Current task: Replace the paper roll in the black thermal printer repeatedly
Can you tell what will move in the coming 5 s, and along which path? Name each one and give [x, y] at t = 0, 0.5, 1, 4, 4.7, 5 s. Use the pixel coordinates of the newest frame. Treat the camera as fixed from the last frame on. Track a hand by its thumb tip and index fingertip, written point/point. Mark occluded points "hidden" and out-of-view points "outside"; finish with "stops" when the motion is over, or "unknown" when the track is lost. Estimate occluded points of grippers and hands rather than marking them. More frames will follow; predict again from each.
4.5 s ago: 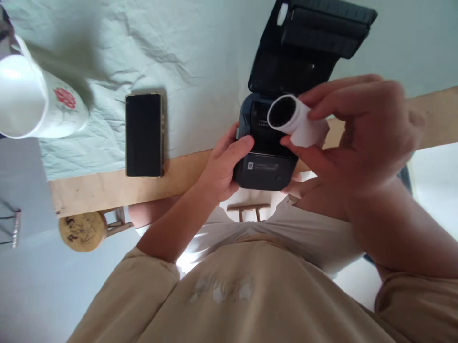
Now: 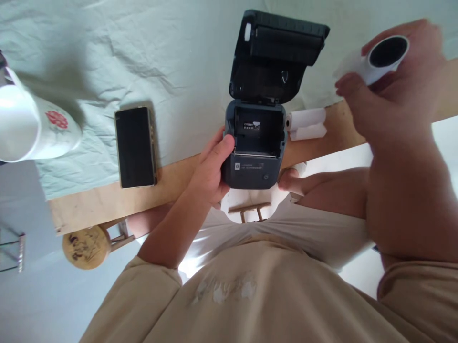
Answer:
thin paper roll with wide black core: [376, 61] [363, 64] stops
thick paper roll with small core: [306, 122] [306, 122] [329, 102] [253, 176] [244, 174] [255, 158]
left hand: [232, 131]/[241, 129] [229, 133]/[236, 135] [228, 128]/[239, 128] [213, 123]/[240, 130] [213, 124]/[232, 131] [225, 131]/[238, 132]
right hand: [343, 86]/[357, 58] [318, 120]/[304, 107] [306, 122]/[318, 92] [263, 159]/[265, 104] [263, 171]/[263, 97] [283, 141]/[312, 77]

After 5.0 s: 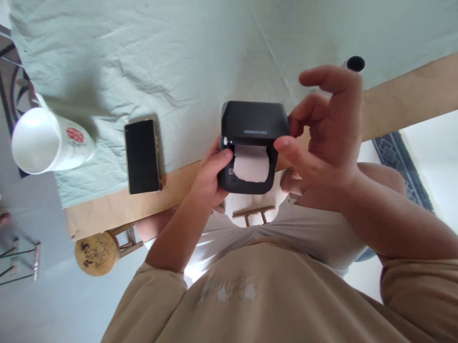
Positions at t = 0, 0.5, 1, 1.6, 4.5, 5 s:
thin paper roll with wide black core: [353, 66] [353, 66] [353, 66] [353, 66] [233, 184] [237, 184]
thick paper roll with small core: [251, 162] [258, 155] [275, 136] [292, 115] hidden [285, 118]
left hand: [222, 139]/[235, 139] [248, 151]/[246, 135] [235, 142]/[242, 135] [228, 141]/[239, 139] [225, 158]/[231, 139] [228, 155]/[233, 143]
right hand: [272, 146]/[294, 89] [264, 147]/[259, 137] unknown

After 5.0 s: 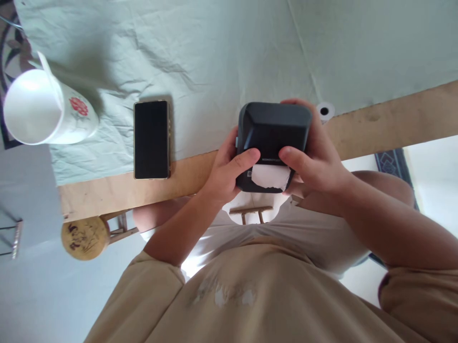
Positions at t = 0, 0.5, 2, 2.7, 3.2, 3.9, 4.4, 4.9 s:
thin paper roll with wide black core: [270, 176] [265, 175] [277, 148] [300, 146] [408, 74] [366, 90] stops
thick paper roll with small core: [324, 112] [324, 112] [324, 112] [324, 112] [324, 112] [313, 115] [314, 119] [313, 114]
left hand: [258, 145]/[259, 134] [231, 124]/[246, 130] [250, 136]/[258, 125] [247, 129]/[257, 120] [245, 127]/[253, 126] stops
right hand: [277, 153]/[279, 110] [285, 147]/[283, 97] [290, 145]/[289, 132] [297, 161]/[304, 118] [364, 96]/[377, 70] [306, 132]/[305, 101] [310, 128]/[315, 91] [320, 114]/[315, 93]

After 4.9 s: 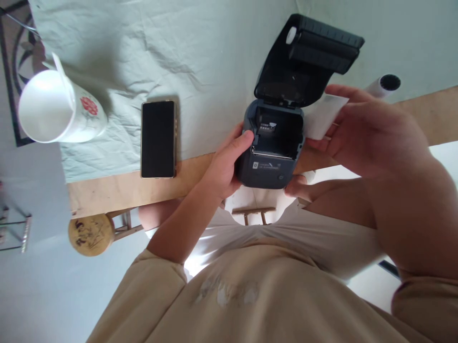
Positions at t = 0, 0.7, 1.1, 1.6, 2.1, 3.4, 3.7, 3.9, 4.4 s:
thick paper roll with small core: [322, 114] [318, 116] [275, 137] [271, 149] [269, 171] [262, 168] [262, 168] [271, 159] [277, 151]
left hand: [253, 127]/[262, 125] [258, 133]/[258, 123] [258, 136]/[255, 123] [268, 160]/[247, 117] [269, 155]/[252, 117] [231, 123]/[244, 133] [227, 119]/[251, 127] [236, 125]/[248, 128] [261, 139]/[261, 124]
right hand: [329, 114]/[324, 93] [305, 141]/[327, 77] [290, 144]/[290, 146] [322, 122]/[341, 65] [278, 156]/[281, 103] [276, 164]/[277, 95] [277, 161]/[279, 100] [297, 145]/[300, 94] [307, 131]/[308, 123]

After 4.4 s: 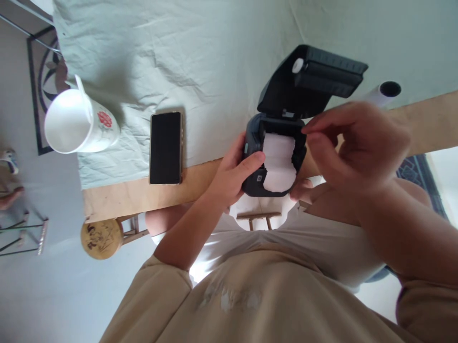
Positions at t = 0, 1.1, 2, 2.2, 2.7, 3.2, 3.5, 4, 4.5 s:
black thermal printer: [274, 154] [267, 151] [267, 152] [265, 153] [266, 153] [266, 153] [267, 154] stops
thin paper roll with wide black core: [382, 94] [382, 94] [382, 94] [382, 94] [386, 81] [296, 140] [285, 141] [282, 149] [286, 147]
thick paper roll with small core: [279, 158] [384, 82] [320, 118] [320, 118] [320, 118] [320, 118] [320, 118] [320, 118] hidden
left hand: [262, 148]/[263, 133] [250, 135]/[255, 134] [250, 137]/[257, 137] [249, 138]/[256, 139] [250, 138]/[257, 136] [253, 139]/[257, 136] [254, 141]/[257, 133] [247, 145]/[254, 132] [269, 154]/[258, 134]
right hand: [307, 139]/[308, 132] [358, 88]/[337, 97] [337, 130]/[357, 82] [349, 114]/[384, 70] [381, 94]/[406, 52] [290, 150]/[291, 125] [289, 147]/[297, 144] [290, 158]/[291, 159] [293, 158]/[296, 146]

